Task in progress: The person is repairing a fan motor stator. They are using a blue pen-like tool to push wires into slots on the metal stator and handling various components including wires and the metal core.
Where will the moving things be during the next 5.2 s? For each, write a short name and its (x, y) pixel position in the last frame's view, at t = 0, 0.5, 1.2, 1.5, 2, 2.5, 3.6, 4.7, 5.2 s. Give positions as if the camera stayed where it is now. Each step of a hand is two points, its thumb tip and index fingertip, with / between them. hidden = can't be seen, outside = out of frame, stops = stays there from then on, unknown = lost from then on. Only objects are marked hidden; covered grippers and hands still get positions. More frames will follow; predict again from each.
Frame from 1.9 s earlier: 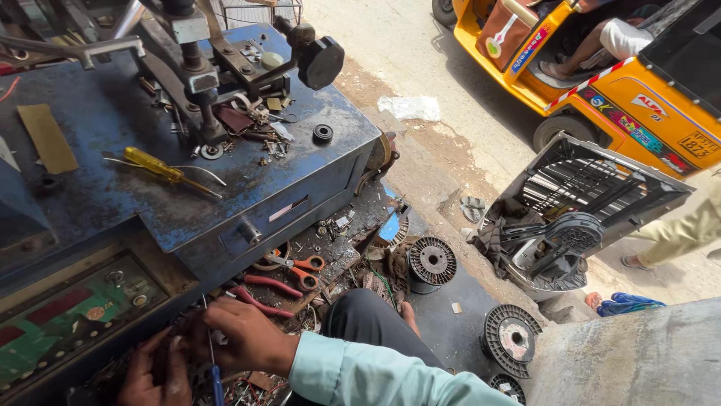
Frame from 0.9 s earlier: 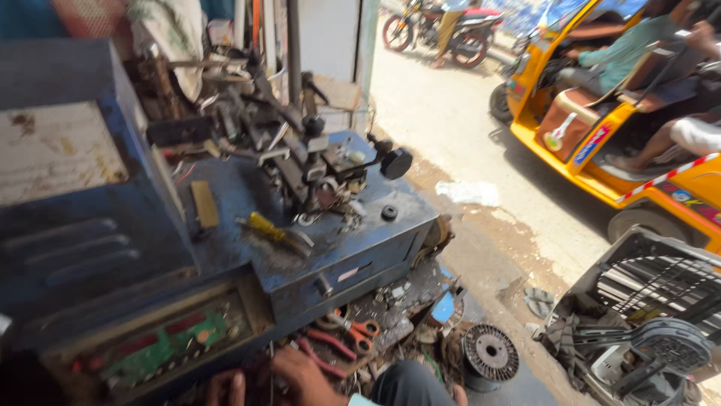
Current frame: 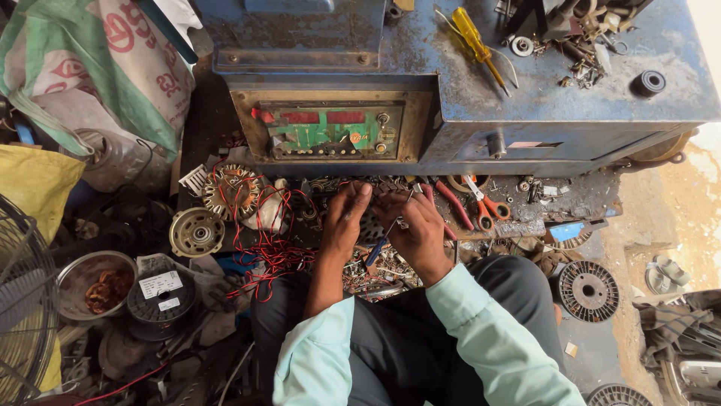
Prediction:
blue-handled screwdriver: (385, 235) (414, 234) (396, 244) (390, 240) (446, 229) (449, 212) (450, 194) (447, 176) (446, 184)
slotted metal stator core: (371, 219) (377, 214) (372, 217) (371, 218) (384, 212) stops
left hand: (366, 186)/(373, 197) (356, 184)/(369, 194) (366, 186)/(368, 201) (368, 186)/(369, 203) (381, 199)/(372, 195) (383, 200)/(375, 191) (390, 206)/(389, 180) stops
right hand: (380, 209)/(391, 214) (391, 212)/(410, 212) (380, 211)/(388, 211) (376, 210)/(391, 211) (425, 190)/(418, 188) (413, 194)/(409, 180) (403, 199)/(410, 190) stops

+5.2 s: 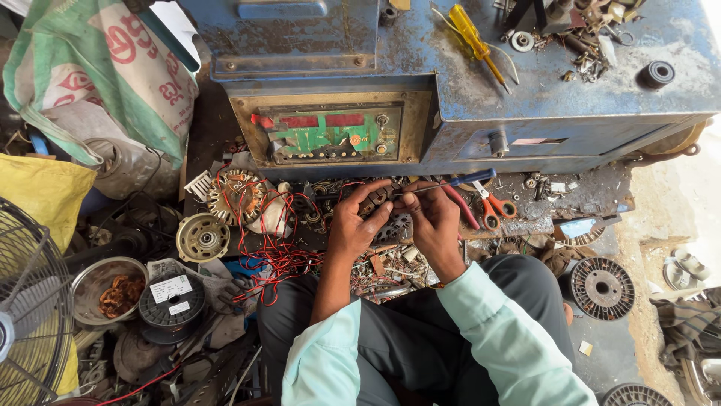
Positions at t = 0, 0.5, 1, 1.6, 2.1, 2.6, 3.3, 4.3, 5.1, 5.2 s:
blue-handled screwdriver: (448, 184) (446, 190) (439, 221) (442, 212) (445, 207) (475, 195) (481, 235) (454, 224) (475, 233) (468, 225)
slotted metal stator core: (385, 214) (385, 214) (383, 215) (383, 212) (385, 212) (397, 216) (400, 220) (394, 216) stops
left hand: (392, 205)/(390, 181) (392, 207)/(390, 183) (380, 206)/(377, 192) (385, 203)/(381, 191) (389, 204)/(385, 186) (396, 220)/(389, 203) (400, 230)/(396, 212) (401, 244)/(379, 224) (407, 243)/(392, 186) (405, 245)/(393, 185)
right hand: (407, 196)/(407, 189) (404, 197)/(405, 191) (400, 209)/(401, 200) (397, 203)/(401, 195) (402, 201)/(403, 192) (425, 199)/(425, 190) (444, 211)/(441, 202) (437, 198)/(431, 181) (438, 234)/(438, 227) (433, 230)/(433, 223)

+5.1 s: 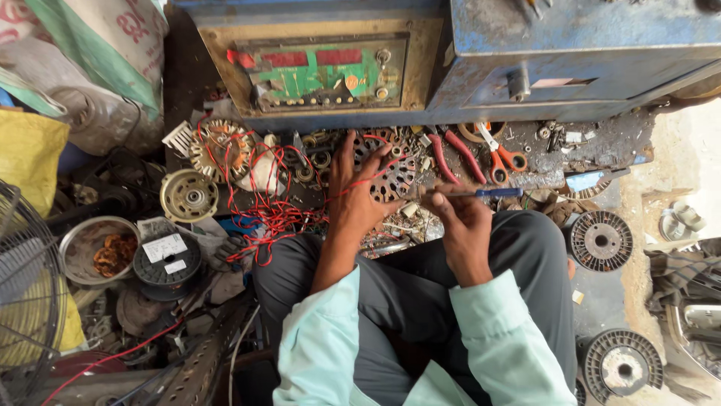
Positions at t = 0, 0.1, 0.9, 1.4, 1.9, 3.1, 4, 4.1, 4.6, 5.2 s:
blue-handled screwdriver: (475, 193) (469, 185) (448, 175) (444, 175) (444, 174) (463, 172) stops
right hand: (436, 195)/(435, 187) (430, 190)/(431, 183) (411, 188)/(416, 184) (410, 190)/(414, 184) (410, 190)/(414, 184) (427, 181)/(430, 176) stops

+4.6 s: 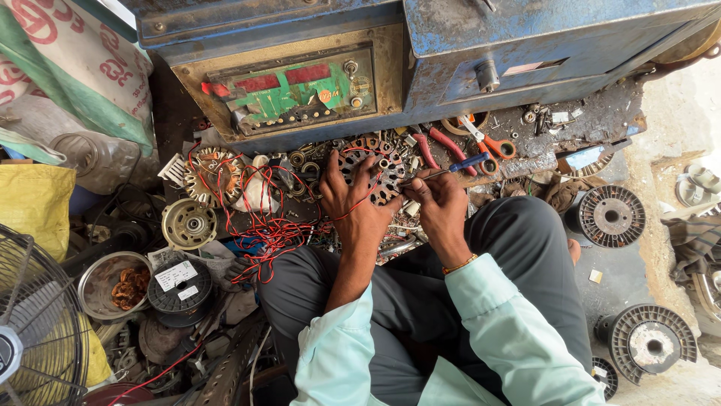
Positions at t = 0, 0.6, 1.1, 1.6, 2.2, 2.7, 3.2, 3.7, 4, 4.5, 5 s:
blue-handled screwdriver: (451, 168) (449, 169) (449, 172) (451, 169) (441, 181) (452, 162) (446, 164) (431, 171) (445, 166) stops

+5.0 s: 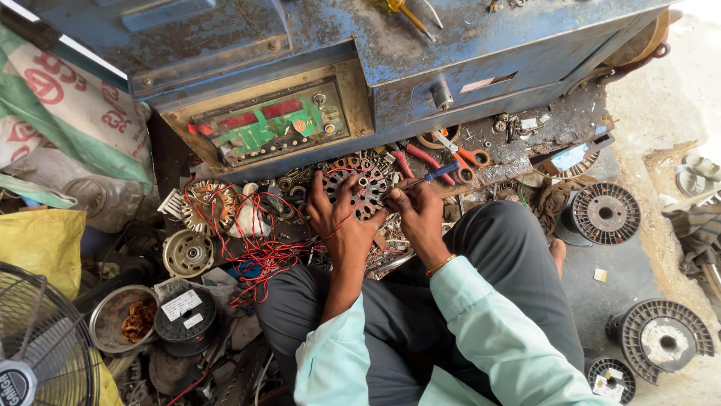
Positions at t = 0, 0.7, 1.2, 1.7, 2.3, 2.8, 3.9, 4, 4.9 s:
blue-handled screwdriver: (426, 178) (432, 182) (424, 191) (423, 192) (420, 179) (423, 181) (423, 184) (423, 184) (411, 193)
right hand: (394, 191)/(397, 187) (399, 196)/(402, 191) (394, 200)/(398, 196) (390, 201)/(395, 199) (390, 198)/(393, 195) (390, 199)/(395, 195) (391, 199)/(395, 195) (391, 198)/(395, 194) (384, 204)/(389, 202)

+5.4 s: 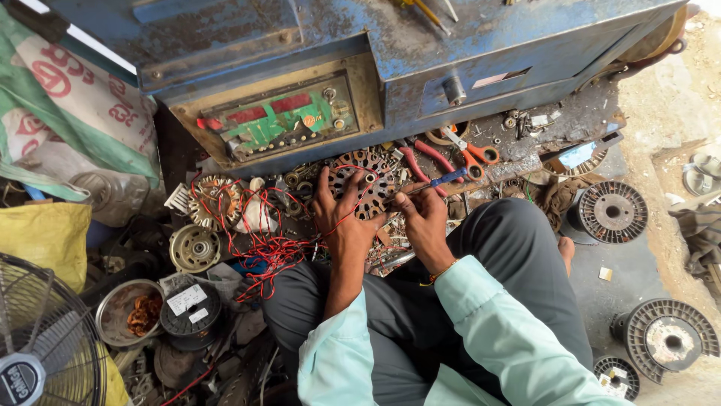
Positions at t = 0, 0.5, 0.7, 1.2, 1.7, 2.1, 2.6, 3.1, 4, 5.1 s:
blue-handled screwdriver: (430, 184) (425, 191) (399, 203) (423, 191) (389, 171) (410, 168) (416, 167) (408, 162) (372, 175) (421, 213)
slotted metal stator core: (362, 192) (361, 191) (361, 193) (360, 192) (359, 196) (358, 192) (356, 191) (360, 190) (344, 191) (376, 185)
right hand: (398, 195)/(402, 193) (392, 200)/(397, 198) (388, 208)/(388, 204) (393, 199)/(398, 196) (386, 199)/(387, 192) (385, 194)/(394, 193) (389, 192)/(394, 188) (389, 194)/(397, 188) (373, 209)/(376, 182) (414, 201)/(401, 186)

